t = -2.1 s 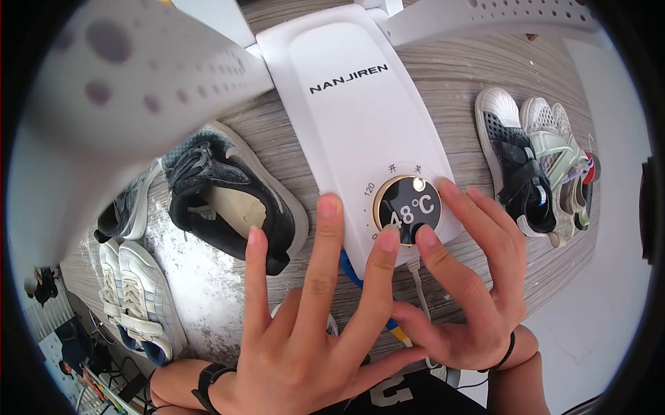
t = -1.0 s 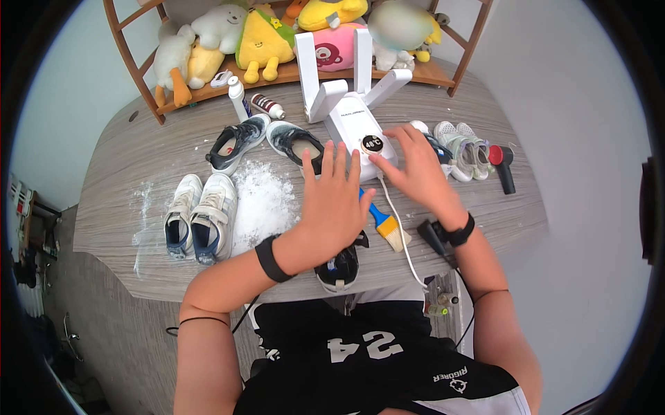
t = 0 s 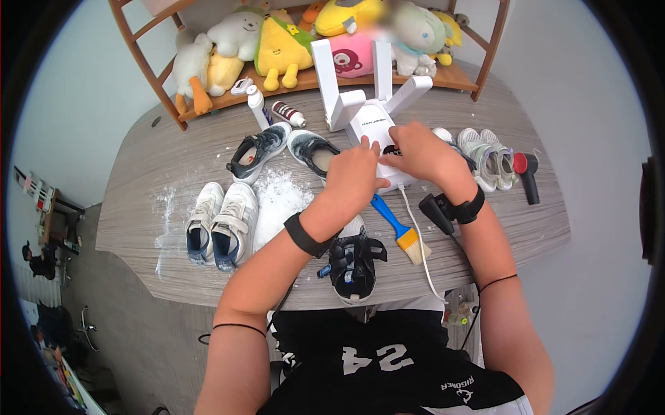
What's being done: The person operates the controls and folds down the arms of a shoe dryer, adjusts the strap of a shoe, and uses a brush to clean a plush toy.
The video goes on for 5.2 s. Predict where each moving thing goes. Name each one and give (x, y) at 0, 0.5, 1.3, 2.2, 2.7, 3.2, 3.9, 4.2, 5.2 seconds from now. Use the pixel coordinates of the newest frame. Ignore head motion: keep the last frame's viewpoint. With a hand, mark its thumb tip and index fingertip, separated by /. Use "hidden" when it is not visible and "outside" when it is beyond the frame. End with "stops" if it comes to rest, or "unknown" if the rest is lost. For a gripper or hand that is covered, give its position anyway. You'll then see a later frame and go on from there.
black strap sneaker with white toe cap: (353, 261) (353, 261) (353, 261) (283, 189) (277, 193) stops
left hand: (383, 186)/(374, 150) (383, 186)/(377, 147) (402, 304)/(399, 264) (290, 211)/(294, 186) (450, 211)/(453, 190) (419, 154)/(423, 121) (437, 84)/(429, 64) (468, 27)/(457, 7) unknown
right hand: (386, 162)/(397, 147) (389, 166)/(399, 151) (373, 150)/(396, 146) (466, 395)/(470, 396) (467, 359)/(493, 329) (458, 338)/(465, 328) unknown

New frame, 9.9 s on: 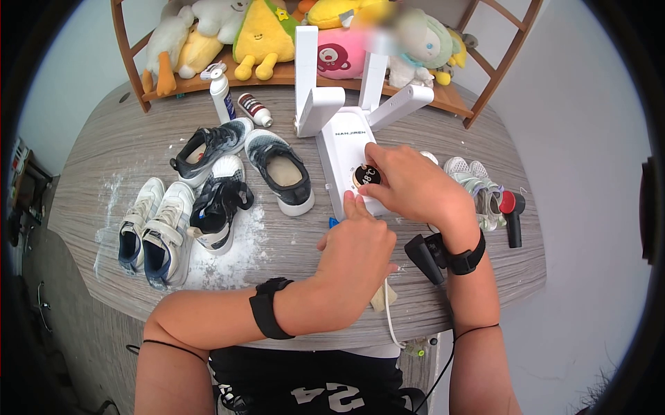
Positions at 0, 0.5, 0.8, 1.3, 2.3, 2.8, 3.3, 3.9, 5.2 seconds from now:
left hand: (385, 266)/(356, 229) (383, 266)/(356, 232) (380, 262)/(356, 231) (379, 262)/(356, 231) (383, 261)/(360, 229) (64, 362)/(64, 354) unknown
right hand: (367, 188)/(382, 172) (361, 184)/(384, 174) (363, 184)/(387, 175) (363, 186)/(387, 175) (360, 185)/(387, 176) (368, 190)/(383, 173) (365, 188)/(384, 174) (357, 190)/(377, 177) (350, 193)/(357, 161)

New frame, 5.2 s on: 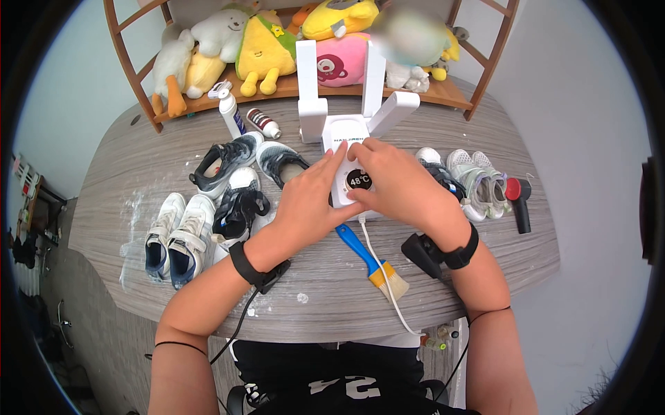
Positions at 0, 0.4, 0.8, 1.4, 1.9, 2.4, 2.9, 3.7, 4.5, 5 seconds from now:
black strap sneaker with white toe cap: (240, 207) (240, 207) (240, 207) (240, 207) (240, 207) (240, 207) (240, 207) (240, 207) (269, 274) (288, 289)
blue-handled brush: (374, 266) (374, 266) (374, 266) (374, 266) (374, 266) (374, 266) (374, 266) (374, 266) (352, 261) (354, 287)
left hand: (358, 204)/(346, 144) (356, 210)/(332, 133) (362, 209)/(331, 131) (362, 207)/(335, 139) (362, 207)/(336, 144) (361, 208)/(337, 143) (356, 229)/(338, 162) (307, 298)/(299, 265) (266, 320)/(242, 309) (280, 321)/(241, 280)
right hand: (355, 193)/(359, 163) (361, 205)/(356, 174) (372, 201)/(372, 186) (377, 206)/(374, 197) (381, 211)/(374, 193) (381, 225)/(378, 213) (376, 217)/(375, 215) (375, 215)/(374, 209) (356, 270)/(366, 257) (351, 292)/(366, 284)

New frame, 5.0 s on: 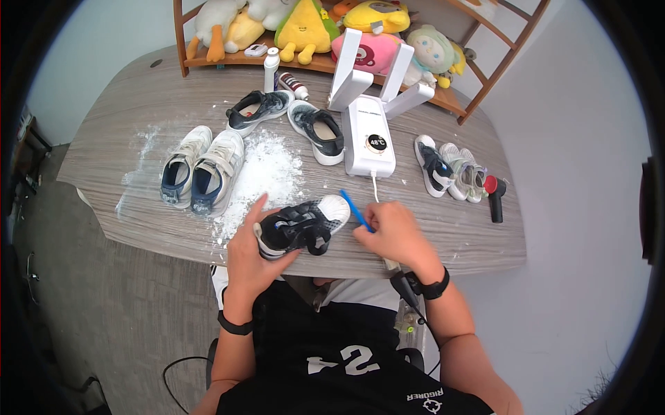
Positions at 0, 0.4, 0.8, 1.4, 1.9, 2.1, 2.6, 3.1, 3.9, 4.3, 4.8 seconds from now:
black strap sneaker with white toe cap: (301, 226) (319, 234) (316, 229) (309, 222) (303, 227) (302, 234) stops
blue-handled brush: (366, 224) (406, 160) (368, 158) (359, 212) stops
left hand: (298, 248)/(270, 203) (314, 255)/(297, 216) (316, 250)/(295, 215) (311, 241)/(286, 208) (313, 242)/(290, 210) (312, 249)/(290, 215) (313, 252)/(289, 216) (306, 254)/(287, 215) (312, 249)/(293, 213) stops
right hand: (360, 231)/(372, 227) (405, 142)/(403, 152) (357, 156)/(368, 168) (364, 146)/(381, 149) (365, 143)/(389, 145) (369, 143)/(390, 142) (369, 144)/(387, 143) (367, 143)/(388, 144) (369, 145)/(386, 142) stops

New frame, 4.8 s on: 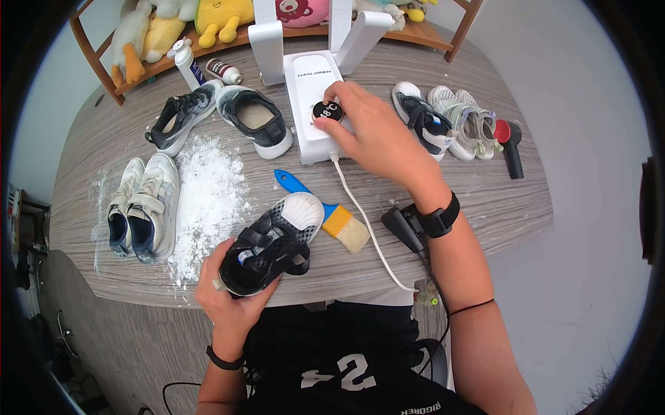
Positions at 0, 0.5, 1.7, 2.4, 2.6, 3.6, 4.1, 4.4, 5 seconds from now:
black strap sneaker with white toe cap: (270, 245) (270, 245) (262, 234) (265, 237) (263, 235) stops
left hand: (273, 273)/(232, 241) (274, 273)/(232, 240) (261, 261)/(225, 232) (264, 266)/(220, 235) (262, 264)/(217, 233) (262, 261)/(217, 232) (266, 273)/(203, 229) (322, 343)/(286, 311) (465, 359)/(452, 368)
right hand: (320, 123)/(339, 105) (321, 124)/(343, 109) (319, 127)/(340, 106) (364, 28)/(427, 11) (347, 13)/outside (358, 6)/(346, 28) outside/(346, 28) outside/(338, 23) outside/(339, 21)

